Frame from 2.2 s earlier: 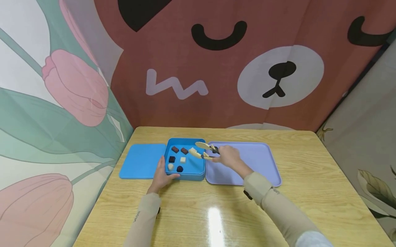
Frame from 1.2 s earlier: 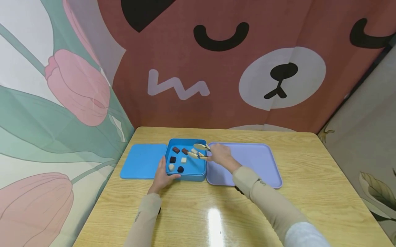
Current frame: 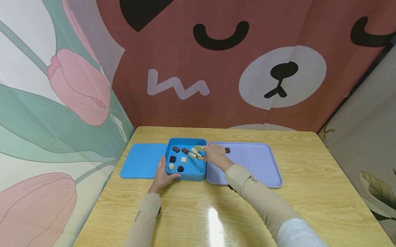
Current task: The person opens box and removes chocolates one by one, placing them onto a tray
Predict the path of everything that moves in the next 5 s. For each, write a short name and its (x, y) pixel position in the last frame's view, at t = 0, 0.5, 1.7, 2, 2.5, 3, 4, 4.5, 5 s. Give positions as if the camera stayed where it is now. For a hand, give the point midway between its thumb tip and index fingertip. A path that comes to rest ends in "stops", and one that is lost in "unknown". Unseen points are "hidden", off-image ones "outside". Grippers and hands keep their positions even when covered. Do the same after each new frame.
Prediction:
cream-tipped tongs: (203, 153) (203, 153) (204, 153) (205, 153) (207, 153) (208, 152) (224, 152) (232, 153) (242, 154)
white rectangular chocolate: (194, 151) (193, 150) (192, 150) (192, 149) (193, 148) (193, 146) (208, 144) (216, 143) (227, 144)
right hand: (207, 159) (208, 159) (210, 159) (213, 160) (215, 161) (218, 162) (235, 164) (242, 165) (252, 167)

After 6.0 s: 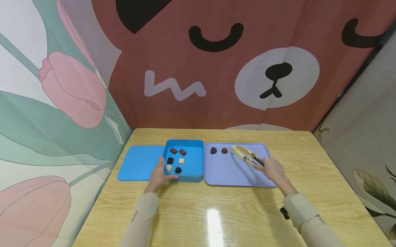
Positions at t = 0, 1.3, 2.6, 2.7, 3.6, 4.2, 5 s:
cream-tipped tongs: (249, 156) (247, 155) (247, 155) (247, 155) (249, 155) (248, 152) (241, 152)
right hand: (259, 169) (257, 166) (255, 166) (255, 166) (256, 165) (255, 162) (247, 162)

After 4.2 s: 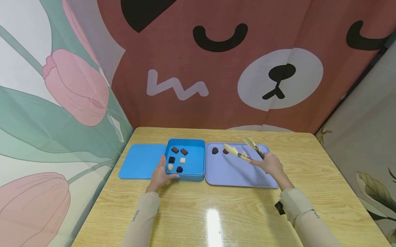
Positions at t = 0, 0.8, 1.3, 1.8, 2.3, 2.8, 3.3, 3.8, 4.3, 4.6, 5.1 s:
cream-tipped tongs: (250, 153) (243, 152) (237, 153) (229, 155) (223, 157) (216, 158) (209, 160) (204, 161) (200, 164) stops
right hand: (256, 163) (249, 163) (244, 159) (237, 162) (231, 166) (223, 164) (216, 164) (212, 166) (209, 167) (208, 169) (208, 170)

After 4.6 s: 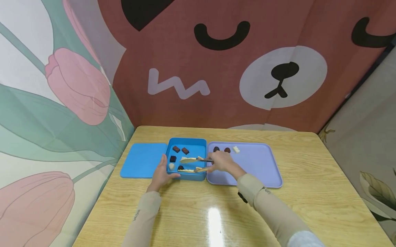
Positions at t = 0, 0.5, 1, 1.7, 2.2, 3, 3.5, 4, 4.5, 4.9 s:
cream-tipped tongs: (200, 164) (199, 165) (200, 165) (201, 163) (205, 162) (214, 158) (222, 157) (230, 159) (235, 161) (236, 163)
dark round chocolate: (181, 167) (181, 167) (180, 167) (181, 165) (183, 160) (192, 153) (199, 151) (208, 151) (213, 152) (216, 156)
right hand: (209, 168) (209, 170) (211, 170) (211, 170) (215, 170) (224, 166) (232, 165) (241, 169) (246, 171) (248, 173)

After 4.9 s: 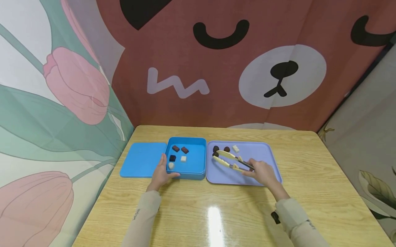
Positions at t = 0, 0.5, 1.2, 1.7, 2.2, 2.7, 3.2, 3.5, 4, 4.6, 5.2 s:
cream-tipped tongs: (236, 162) (237, 163) (235, 164) (235, 164) (235, 164) (234, 161) (232, 156) (227, 154) (213, 156) (205, 155) (201, 154)
right hand: (247, 172) (248, 172) (247, 173) (246, 173) (246, 173) (245, 170) (241, 167) (235, 165) (222, 164) (214, 164) (209, 163)

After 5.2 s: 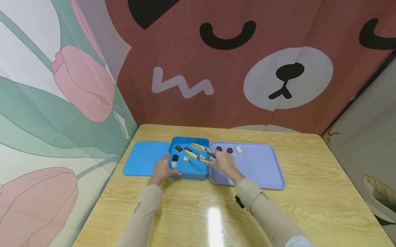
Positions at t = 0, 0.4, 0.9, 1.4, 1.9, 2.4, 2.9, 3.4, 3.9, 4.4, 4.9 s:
cream-tipped tongs: (204, 154) (203, 155) (202, 155) (201, 155) (200, 154) (200, 154) (202, 153) (209, 155) (217, 155) (234, 160) (244, 162)
brown rectangular chocolate: (187, 149) (187, 149) (187, 149) (187, 149) (187, 149) (188, 148) (188, 146) (193, 145) (199, 145) (215, 146) (226, 147)
right hand: (213, 163) (212, 164) (210, 164) (209, 164) (207, 163) (208, 163) (211, 163) (217, 165) (226, 166) (241, 171) (252, 172)

